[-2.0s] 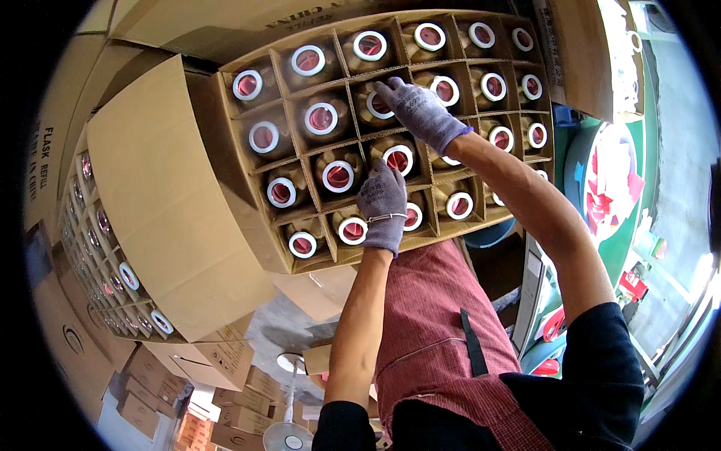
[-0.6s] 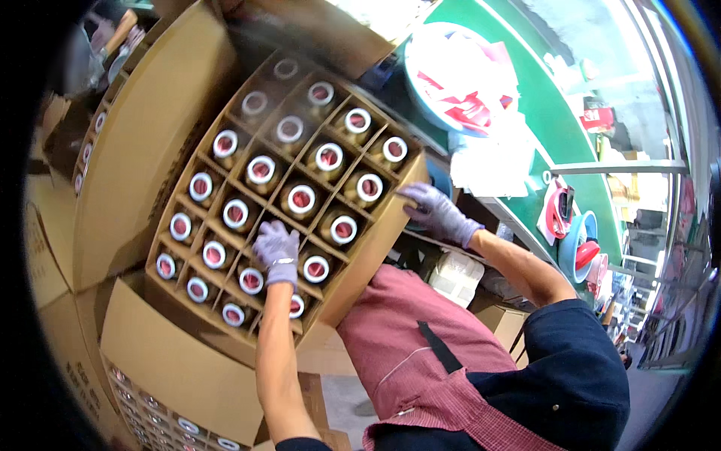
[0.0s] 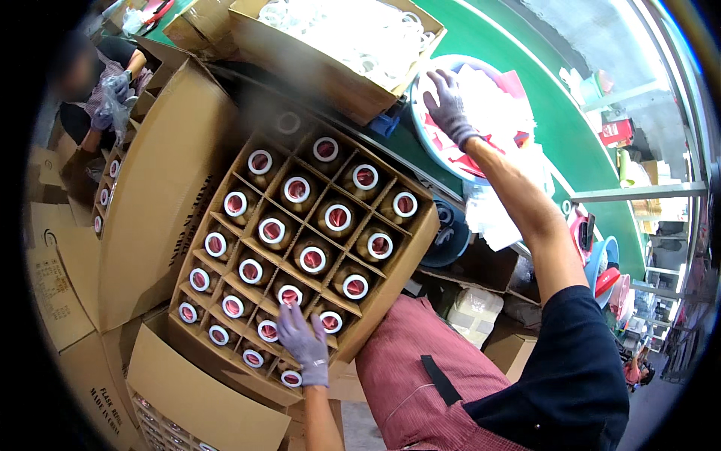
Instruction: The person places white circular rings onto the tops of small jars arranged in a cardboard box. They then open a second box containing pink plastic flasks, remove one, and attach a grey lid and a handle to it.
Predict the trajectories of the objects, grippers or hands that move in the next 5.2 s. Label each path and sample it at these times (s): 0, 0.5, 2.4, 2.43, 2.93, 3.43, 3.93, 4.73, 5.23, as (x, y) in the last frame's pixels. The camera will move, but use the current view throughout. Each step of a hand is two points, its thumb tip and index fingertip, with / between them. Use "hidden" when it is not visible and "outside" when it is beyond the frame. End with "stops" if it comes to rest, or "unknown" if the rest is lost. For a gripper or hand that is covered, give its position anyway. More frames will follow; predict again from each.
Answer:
bunch of white rings: hidden hidden (159, 204) (144, 264) (181, 450) outside stops
white ring: hidden hidden hidden hidden (211, 450) outside outside hidden hidden
left hand: (318, 313)/(292, 301) (348, 325)/(326, 309) (225, 399)/(207, 384) (202, 408)/(181, 391) outside outside outside unknown
right hand: (419, 95)/(425, 70) (379, 49)/(384, 39) (158, 224)/(158, 183) (145, 286)/(140, 246) outside/(172, 442) outside outside outside unknown

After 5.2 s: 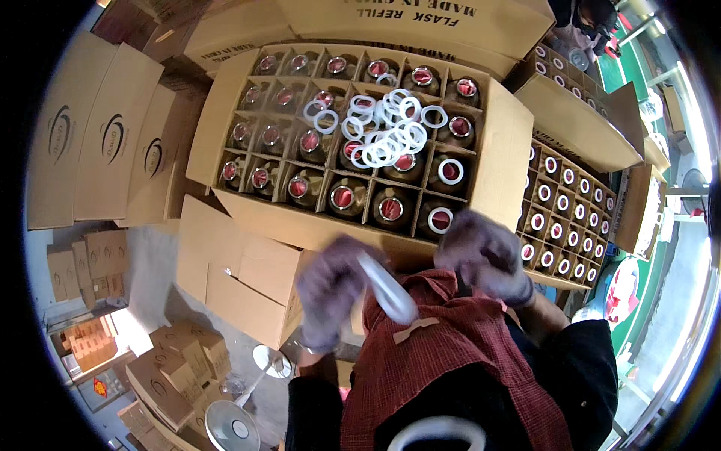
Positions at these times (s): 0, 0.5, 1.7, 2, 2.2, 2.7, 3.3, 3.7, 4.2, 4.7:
white ring: (410, 307) (389, 228) (388, 210) stops
white ring: (386, 288) (338, 199) stops
white ring: hidden hidden (297, 175) (298, 189) stops
white ring: hidden hidden (361, 173) (350, 187) (358, 182) (347, 189) (384, 442) (423, 253) (434, 141) (460, 113)
white ring: hidden hidden hidden hidden hidden hidden hidden (332, 390) (257, 184) (256, 177)
left hand: (350, 267)/(361, 259) (335, 203)/(329, 200) (292, 180)/(289, 174) (293, 193)/(287, 191) (294, 192)/(290, 183) (304, 183)/(297, 175) (366, 415)/(425, 395) (308, 310)/(322, 291) (255, 184)/(249, 189) (262, 175)/(252, 165)
right hand: (462, 284)/(449, 269) (413, 251)/(411, 236) (367, 175)/(365, 160) (363, 185)/(358, 173) (371, 179)/(366, 170) (362, 184)/(357, 180) (440, 275)/(409, 240) (472, 392)/(433, 365) (446, 162)/(439, 146) (469, 126)/(462, 114)

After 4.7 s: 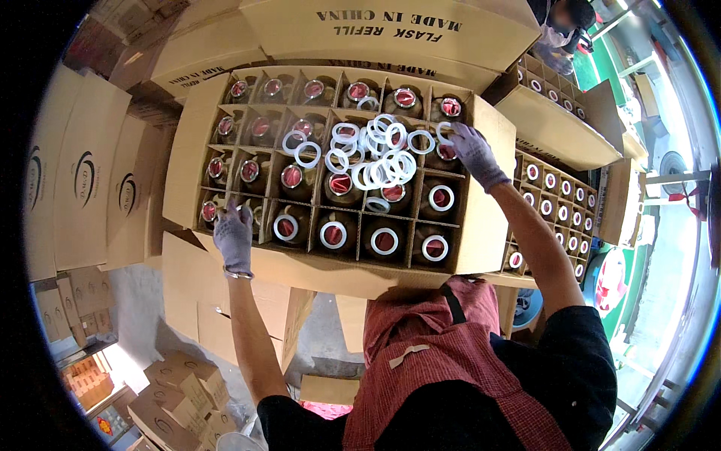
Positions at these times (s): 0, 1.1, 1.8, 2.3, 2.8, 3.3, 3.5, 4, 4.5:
white ring: (447, 133) (443, 146) stops
white ring: hidden hidden (386, 169) (350, 159) (260, 128) stops
white ring: hidden hidden hidden (385, 156) (415, 140) (458, 97) (451, 107) stops
left hand: (246, 210)/(234, 200) (386, 171)/(377, 151) (377, 168)/(373, 149) (336, 163)/(340, 154) (263, 143)/(263, 135) (271, 133)/(264, 113) (268, 133)/(259, 118) (370, 122)/(365, 121) (338, 114)/(342, 109)
right hand: (456, 146)/(449, 134) (433, 160)/(426, 134) (446, 168)/(444, 141) (387, 157)/(386, 153) (431, 141)/(432, 133) (461, 95)/(463, 92) (458, 106)/(463, 105) (446, 115)/(446, 101) (396, 103)/(396, 95)

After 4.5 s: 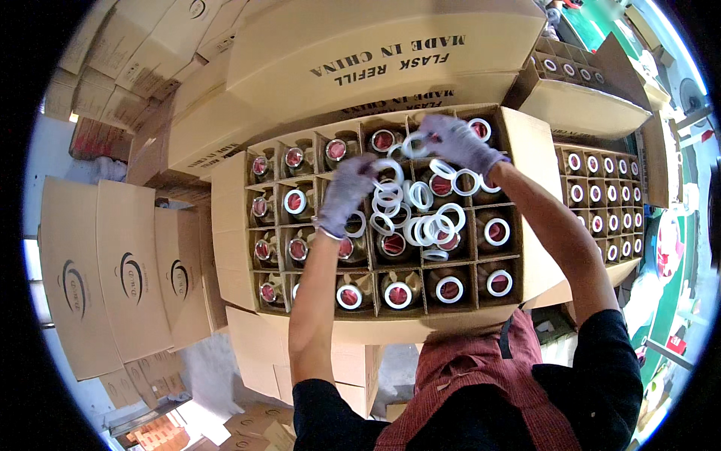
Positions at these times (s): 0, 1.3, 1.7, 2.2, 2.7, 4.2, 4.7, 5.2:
white ring: (386, 173) (335, 149) stops
white ring: (417, 144) (430, 136) stops
white ring: (398, 152) (398, 152) (398, 152) (391, 145) (386, 138) stops
white ring: hidden hidden hidden hidden (421, 163) hidden (274, 292) (269, 198)
left hand: (370, 169)/(372, 161) (328, 149)/(323, 141) (324, 147)/(322, 149) (389, 148)/(389, 141) (376, 152)/(376, 146) (341, 430)/(374, 408) (244, 287)/(247, 277) (262, 203)/(261, 207)
right hand: (426, 141)/(423, 132) (440, 143)/(418, 130) (443, 148)/(416, 129) (437, 159)/(429, 147) (430, 171)/(428, 160) (409, 326)/(388, 304) (356, 419)/(327, 409) (295, 142)/(296, 135)

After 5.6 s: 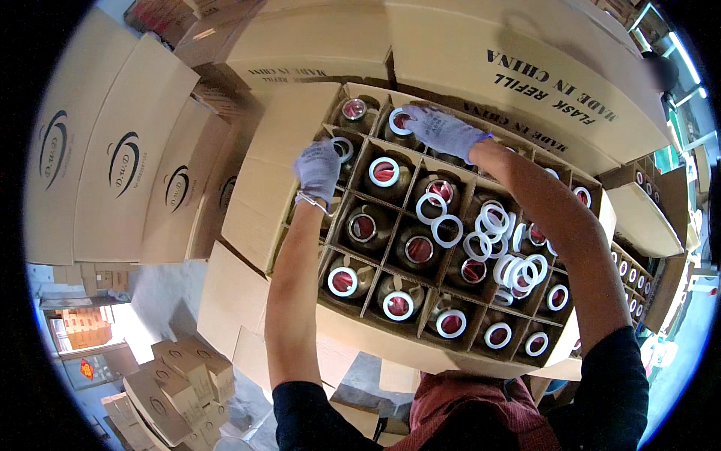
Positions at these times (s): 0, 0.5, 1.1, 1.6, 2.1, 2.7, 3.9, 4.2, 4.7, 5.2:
white ring: (431, 207) (431, 207) (436, 199) (440, 192) (443, 190) (448, 188) (442, 192) stops
white ring: (446, 230) (446, 230) (450, 227) (424, 122) (360, 103) (364, 103) (355, 108) stops
left hand: (331, 149)/(326, 150) (329, 157)/(324, 158) (429, 199)/(422, 192) (428, 189)/(425, 181) (445, 204)/(444, 184) (466, 226)/(459, 192) (312, 211)/(310, 200) (315, 215)/(318, 201) (322, 199)/(316, 189) (483, 242)/(480, 237)
right hand: (413, 126)/(407, 120) (411, 144)/(395, 122) (454, 218)/(452, 206) (428, 117)/(428, 106) (363, 96)/(366, 92) (390, 112)/(370, 103) (385, 225)/(384, 217) (384, 226)/(377, 221) (384, 244)/(372, 234) (501, 252)/(503, 240)

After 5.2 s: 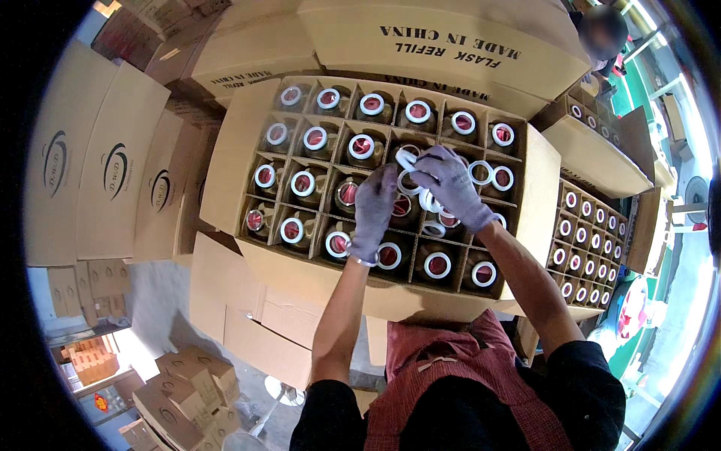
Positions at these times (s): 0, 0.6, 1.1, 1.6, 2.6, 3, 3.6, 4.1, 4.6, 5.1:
bunch of white rings: (433, 194) (433, 194) (433, 194) (433, 194) (441, 200) (451, 184) (464, 222) (523, 237) (529, 269) (520, 275)
white ring: hidden hidden (230, 219) (258, 219) stops
white ring: (408, 160) outside (310, 427) (351, 190) stops
white ring: hidden hidden hidden hidden hidden (421, 169) (421, 169) (421, 169) (421, 169) (408, 155)
left hand: (397, 175)/(398, 175) (390, 439)/(421, 434) (247, 229)/(244, 226) (267, 235)/(258, 220) (362, 220)/(353, 192) (395, 213)/(392, 199) (441, 217)/(439, 201) (428, 227)/(428, 216) (430, 210)/(422, 209) (408, 159)/(404, 155)
right hand: (417, 183)/(417, 173) (471, 349)/(460, 306) (366, 423)/(343, 420) (351, 177)/(354, 172) (434, 195)/(403, 171) (442, 195)/(437, 181) (459, 219)/(460, 200) (496, 247)/(501, 228) (505, 268)/(505, 255) (495, 282)/(495, 263)

